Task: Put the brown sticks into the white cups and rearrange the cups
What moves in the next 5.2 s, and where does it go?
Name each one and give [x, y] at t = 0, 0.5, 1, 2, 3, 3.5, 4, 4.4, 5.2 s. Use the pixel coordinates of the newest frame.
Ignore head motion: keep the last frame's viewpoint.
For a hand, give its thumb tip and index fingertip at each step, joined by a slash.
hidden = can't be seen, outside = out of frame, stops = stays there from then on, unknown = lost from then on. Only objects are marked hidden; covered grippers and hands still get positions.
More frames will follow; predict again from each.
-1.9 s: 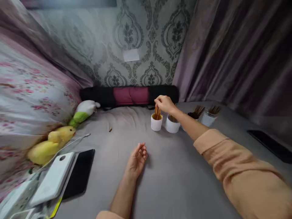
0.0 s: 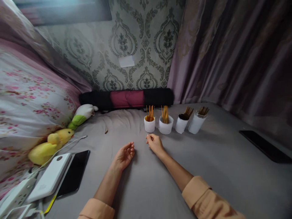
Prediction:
thin golden-brown stick: [106, 130] [106, 130] [106, 130] [106, 130] [107, 126] [107, 125] [108, 126] [108, 126] [119, 130]
left hand: [131, 144]/[132, 143] [113, 133]/[114, 132] unknown

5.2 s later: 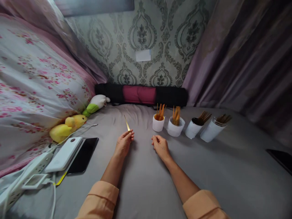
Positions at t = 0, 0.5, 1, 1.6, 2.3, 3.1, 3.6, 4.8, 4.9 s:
thin golden-brown stick: [127, 124] [138, 129] [144, 129] [154, 135] [153, 138] [157, 136] [158, 136] [158, 140] [159, 140]
left hand: [133, 133]/[133, 131] [142, 141]/[142, 137] [143, 145]/[146, 140] [144, 148]/[149, 144] [144, 148]/[148, 145] [147, 145]/[148, 145] [147, 144]/[150, 146] [148, 147]/[149, 147] [148, 147]/[149, 147]
right hand: [153, 136]/[151, 140] [153, 136]/[151, 139] [153, 135]/[150, 138] [154, 135]/[150, 136] [154, 135]/[150, 137] [157, 133]/[154, 137] [158, 134]/[155, 138] [172, 128]/[167, 131] [174, 128]/[169, 131]

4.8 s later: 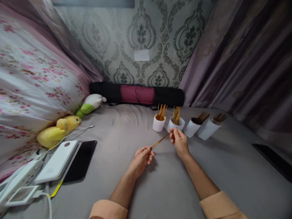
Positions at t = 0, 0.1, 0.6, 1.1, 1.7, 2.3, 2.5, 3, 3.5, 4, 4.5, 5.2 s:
thin golden-brown stick: [161, 140] [162, 140] [163, 140] [171, 136] [184, 113] [167, 108] [166, 108] [166, 110] [160, 112] [160, 114] hidden hidden
left hand: [152, 147]/[152, 148] [152, 147]/[152, 148] [152, 147]/[152, 148] [149, 146]/[152, 147] [147, 145]/[150, 145] [147, 145]/[149, 145] [147, 146]/[149, 145] [147, 146]/[149, 145] [147, 145]/[149, 145] [147, 145]/[149, 145] [147, 145]/[149, 145] [147, 148]/[150, 146]
right hand: [175, 128]/[170, 131] [177, 128]/[172, 130] [179, 129]/[174, 131] [187, 123]/[182, 127] [201, 93]/[196, 100] [178, 90]/[174, 96] [175, 92]/[172, 97] [173, 94]/[170, 98] [160, 102]/[157, 106] [159, 106]/[157, 110] [163, 106]/[160, 106] [193, 121]/[188, 120]

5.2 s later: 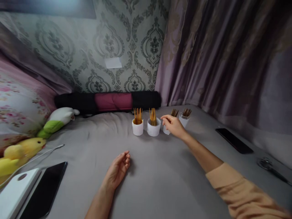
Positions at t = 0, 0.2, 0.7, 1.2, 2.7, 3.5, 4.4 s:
tall white jar with metal rim: [184, 120] [184, 120] [184, 120] [184, 120] [180, 108] [176, 107] [176, 106]
left hand: [126, 155]/[129, 152] [126, 156]/[128, 153] [145, 160]/[145, 157] [169, 158]/[170, 156] [175, 131]/[178, 122] [173, 130]/[176, 121] [171, 128]/[173, 120]
right hand: [164, 119]/[160, 119] [177, 122]/[174, 123] [196, 121]/[192, 121] [191, 117]/[187, 117] [182, 101]/[182, 104] [176, 101]/[175, 103] [185, 104]/[185, 106]

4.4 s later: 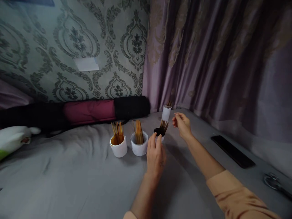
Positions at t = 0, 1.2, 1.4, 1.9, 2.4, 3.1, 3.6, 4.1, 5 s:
white cup with black interior: [159, 135] [159, 135] [157, 140] [158, 138] [169, 130] [171, 120] [171, 120] [171, 121] [172, 122]
left hand: [160, 145]/[162, 135] [144, 141]/[144, 136] [147, 143]/[146, 139] [146, 144]/[147, 148] [146, 144]/[147, 147] [144, 147]/[146, 139] stops
right hand: [176, 113]/[175, 114] [161, 137]/[159, 136] [160, 136]/[159, 138] [160, 134]/[160, 137] [170, 125]/[171, 127] [171, 115]/[171, 117] [171, 115]/[171, 116] [172, 115]/[170, 116] [158, 128]/[156, 127]

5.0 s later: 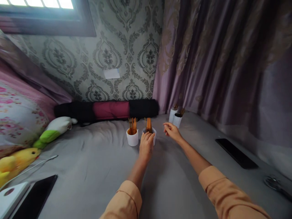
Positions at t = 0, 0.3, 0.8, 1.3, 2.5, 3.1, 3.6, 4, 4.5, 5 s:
wide translucent white cup: [150, 136] [150, 136] [150, 136] [149, 138] [181, 132] [183, 129] [182, 129] [182, 129] [182, 129] [185, 128]
left hand: [153, 139]/[156, 134] [152, 139]/[156, 134] [146, 139]/[151, 134] [134, 139]/[136, 134] [132, 142]/[136, 134] [132, 142]/[136, 134] [132, 142]/[136, 134] [135, 139]/[136, 133] stops
right hand: [165, 125]/[163, 125] [157, 131]/[154, 129] [153, 133]/[151, 133] [151, 136]/[153, 137] [183, 130]/[184, 132] [184, 126]/[184, 128] [183, 126]/[183, 127] [184, 126]/[183, 126] [185, 127]/[186, 124] [174, 129]/[174, 125]

